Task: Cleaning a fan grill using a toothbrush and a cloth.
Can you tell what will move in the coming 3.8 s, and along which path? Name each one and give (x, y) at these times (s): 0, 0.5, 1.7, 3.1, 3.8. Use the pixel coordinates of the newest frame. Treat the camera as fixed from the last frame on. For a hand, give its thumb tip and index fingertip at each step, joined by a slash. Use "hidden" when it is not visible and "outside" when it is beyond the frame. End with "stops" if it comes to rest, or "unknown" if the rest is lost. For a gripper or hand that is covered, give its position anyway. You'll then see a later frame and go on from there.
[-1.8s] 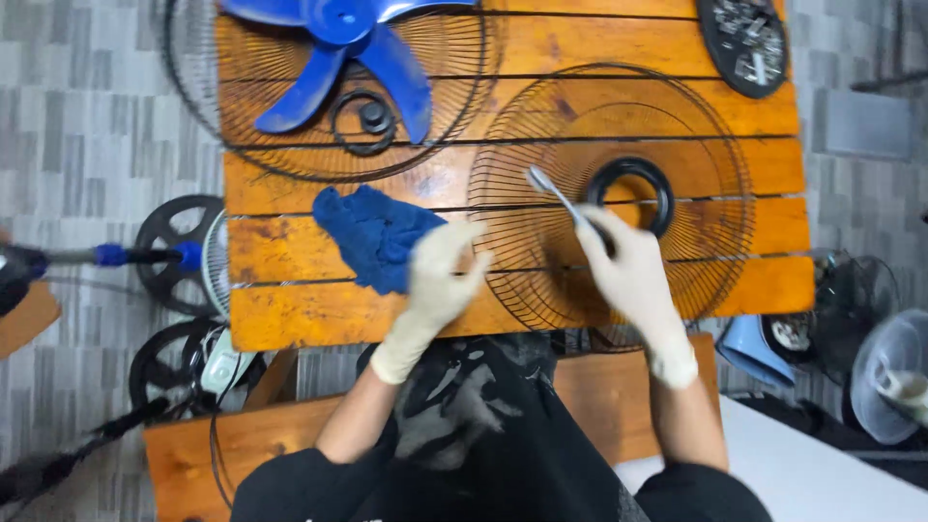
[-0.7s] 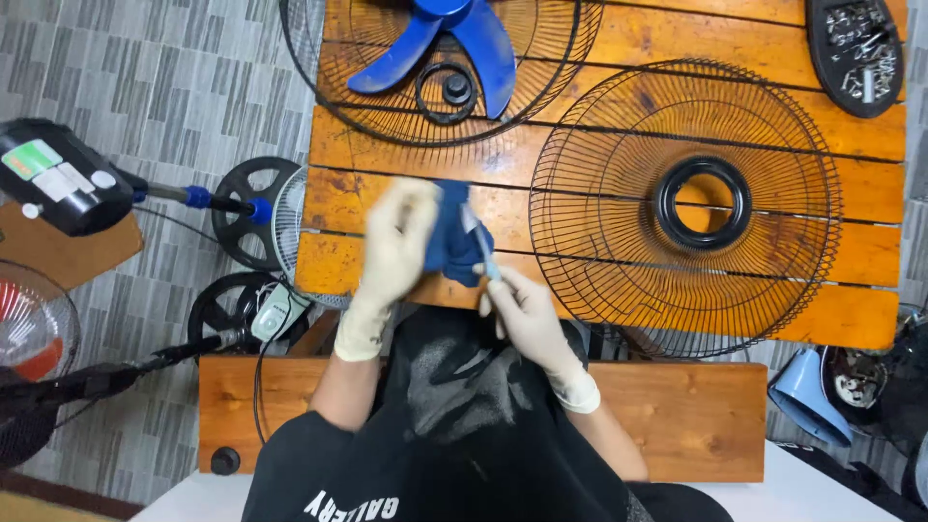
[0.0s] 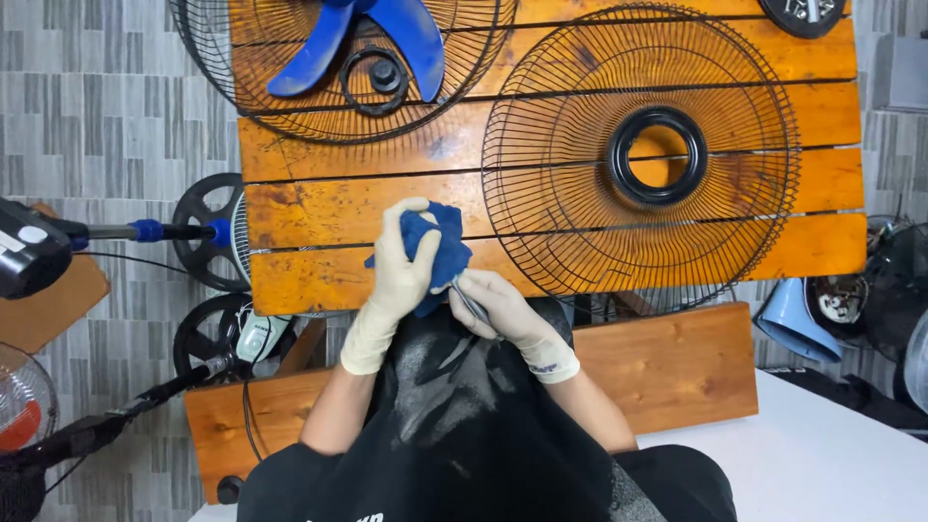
light blue toothbrush: (464, 297) (467, 263) (665, 99) (562, 171) (564, 75)
blue cloth: (432, 249) (365, 224) (349, 209) stops
black wire fan grill with center ring: (647, 160) (647, 160) (663, 127) (656, 122) (663, 123)
left hand: (433, 229)/(420, 204) (275, 169)/(306, 176) (592, 266)/(594, 222) (609, 263)/(605, 222) (609, 262)/(619, 215)
right hand: (457, 278)/(455, 307) (486, 290)/(485, 310) (633, 135)/(665, 151) (585, 195)/(594, 181) (591, 91)/(593, 87)

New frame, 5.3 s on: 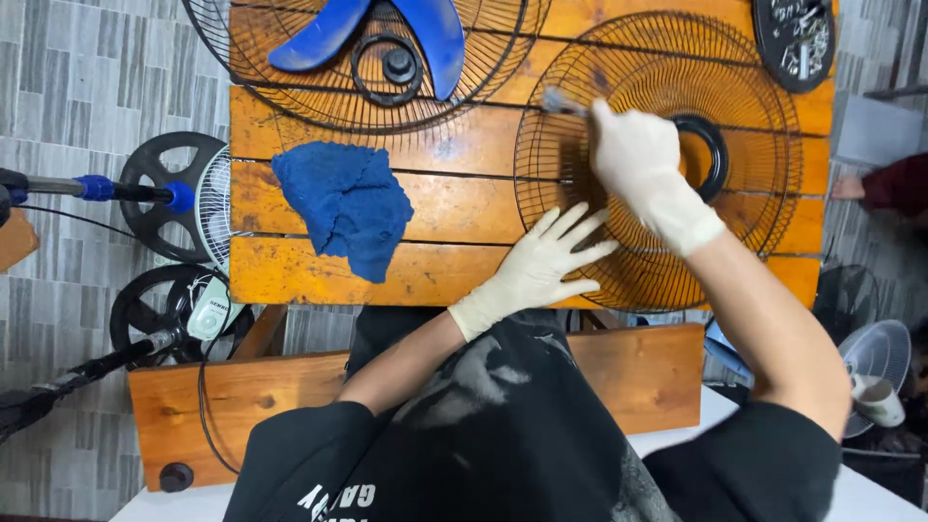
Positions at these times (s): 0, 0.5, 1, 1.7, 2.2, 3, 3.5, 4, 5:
light blue toothbrush: (583, 113) (576, 120) (574, 132) (579, 111) (568, 135) (427, 279) (465, 299) (566, 192) (552, 227)
blue cloth: (344, 203) (344, 203) (344, 203) (344, 203) (344, 203) (358, 224) (437, 234) (449, 217) (449, 217)
black wire fan grill with center ring: (666, 161) (664, 160) (666, 161) (661, 158) (658, 165) (667, 176) (667, 176) (667, 176) (677, 191)
left hand: (604, 289)/(617, 244) (603, 289)/(615, 244) (603, 291)/(613, 245) (602, 285)/(612, 243) (603, 286)/(610, 244) (374, 246)/(375, 266) (413, 201)/(419, 238) (428, 177)/(433, 140) (570, 142)/(596, 120)
right hand: (598, 134)/(602, 117) (593, 144)/(597, 130) (591, 158)/(591, 140) (598, 135)/(599, 115) (588, 160)/(589, 142) (436, 291)/(420, 302) (463, 283)/(455, 305) (570, 236)/(578, 193) (561, 270)/(561, 228)

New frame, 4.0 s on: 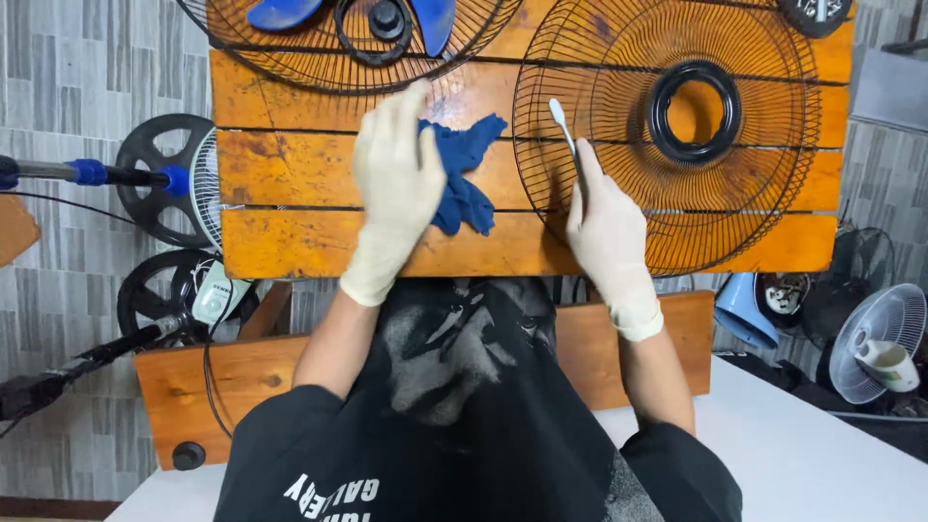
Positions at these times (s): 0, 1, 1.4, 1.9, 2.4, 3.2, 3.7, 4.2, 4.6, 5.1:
light blue toothbrush: (570, 141) (556, 183) (567, 201) (579, 220) (574, 218) (574, 216) (596, 252) (591, 237) (593, 240) (619, 246)
black wire fan grill with center ring: (677, 122) (689, 133) (689, 135) (690, 131) stops
left hand: (421, 128)/(424, 84) (572, 90)/(600, 63) (571, 88)/(598, 60) (571, 87)/(599, 60) (572, 87)/(601, 58) stops
right hand: (575, 188)/(583, 141) (567, 229)/(566, 184) (581, 251)/(580, 203) (593, 265)/(590, 220) (590, 269)/(587, 219) (602, 275)/(591, 230) (614, 292)/(608, 252) (607, 274)/(605, 241) (603, 257)/(623, 271) (628, 261)/(648, 290)

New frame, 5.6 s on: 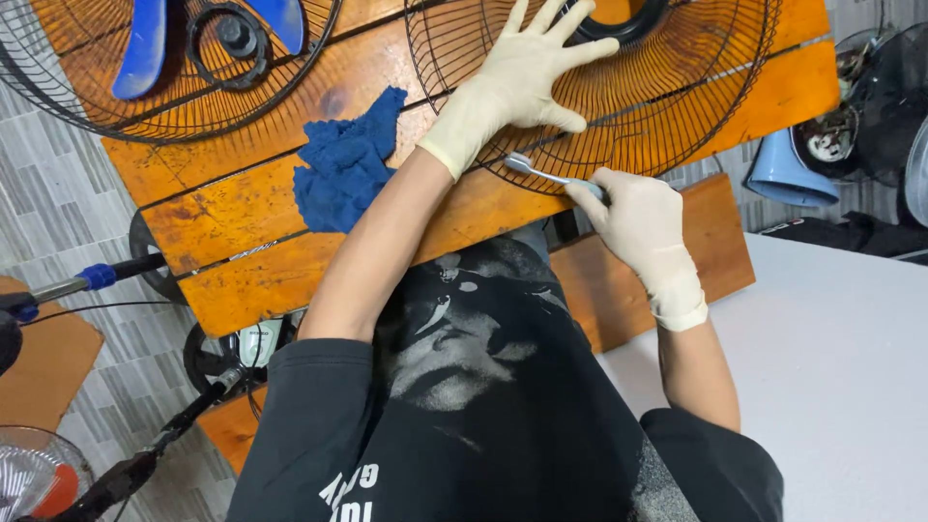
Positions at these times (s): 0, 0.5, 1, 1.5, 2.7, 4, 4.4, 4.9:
light blue toothbrush: (554, 178) (594, 192) (556, 186) (611, 198) (590, 200) (601, 204) (577, 192) (586, 196)
black wire fan grill with center ring: (600, 26) (605, 10) (607, 6) (608, 9) (601, 17) (593, 25) stops
right hand: (576, 187)/(605, 206) (598, 197)/(616, 214) (570, 187)/(590, 206) (612, 197)/(627, 212) (604, 202)/(621, 220) (606, 202)/(628, 221) (591, 197)/(612, 218) (589, 196)/(613, 223)

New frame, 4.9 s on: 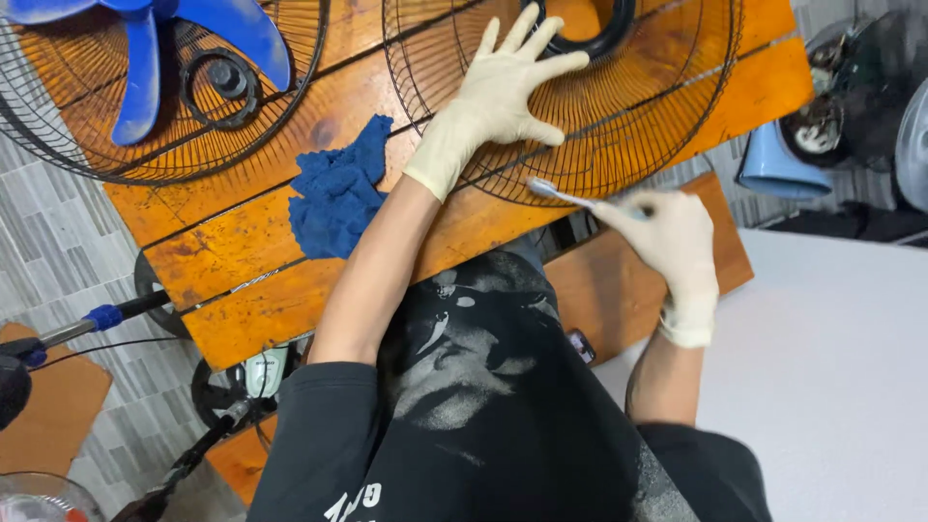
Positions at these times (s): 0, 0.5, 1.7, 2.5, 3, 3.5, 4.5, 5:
light blue toothbrush: (580, 202) (619, 206) (440, 79) (397, 217) (404, 233) (499, 105) (425, 41) (429, 65)
blue cloth: (338, 193) (338, 193) (338, 193) (291, 203) (373, 204) (320, 198) stops
black wire fan grill with center ring: (568, 32) (564, 20) (540, 13) (546, 27) (546, 27) (546, 27) (522, 44) (524, 43)
left hand: (559, 143)/(586, 56) (557, 137)/(574, 58) (589, 193)/(575, 163) (287, 221)/(279, 203) (360, 196)/(353, 181) (395, 190)/(370, 149) (547, 191)/(514, 148) (547, 187)/(512, 152)
right hand: (583, 201)/(609, 226) (644, 222)/(648, 225) (480, 123)/(453, 86) (429, 246)/(410, 244) (429, 248)/(401, 259) (539, 149)/(509, 119) (469, 86)/(456, 69) (479, 100)/(438, 66)

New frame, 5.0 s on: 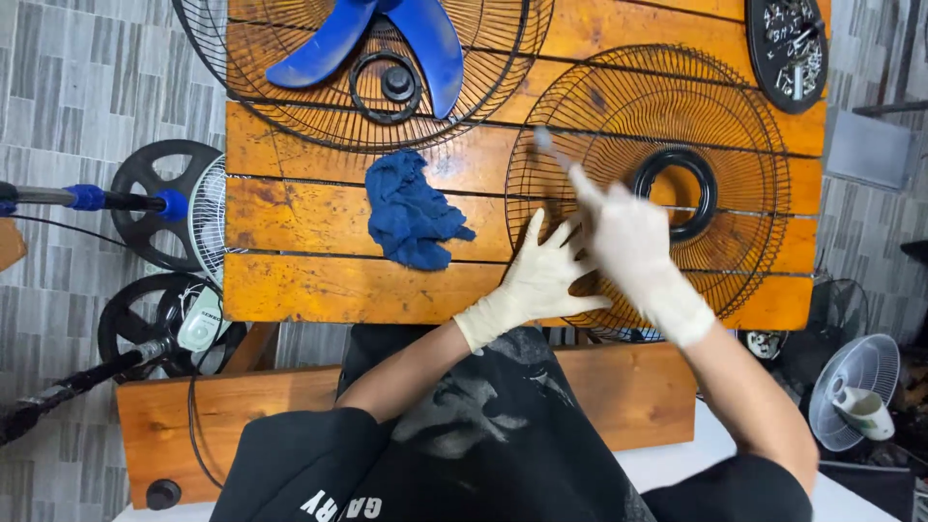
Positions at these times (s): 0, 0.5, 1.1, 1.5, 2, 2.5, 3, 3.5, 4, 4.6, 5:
light blue toothbrush: (564, 162) (564, 147) (562, 167) (574, 146) (558, 189) (562, 150) (576, 134) (552, 163) (557, 160) (576, 132) (561, 149)
left hand: (618, 304)/(598, 261) (619, 302)/(596, 261) (616, 302)/(593, 272) (620, 304)/(600, 261) (620, 295)/(592, 261) (623, 302)/(593, 265) (622, 301)/(602, 255) (544, 217)/(600, 223) (615, 293)/(605, 241) (618, 300)/(599, 258) (614, 303)/(593, 262)
right hand: (587, 207)/(572, 168) (590, 196)/(572, 159) (584, 214)/(569, 179) (597, 195)/(579, 153) (593, 228)/(568, 193) (592, 202)/(570, 160) (607, 177)/(585, 134) (568, 210)/(558, 169) (574, 211)/(561, 165) (599, 185)/(578, 142) (589, 207)/(569, 162)

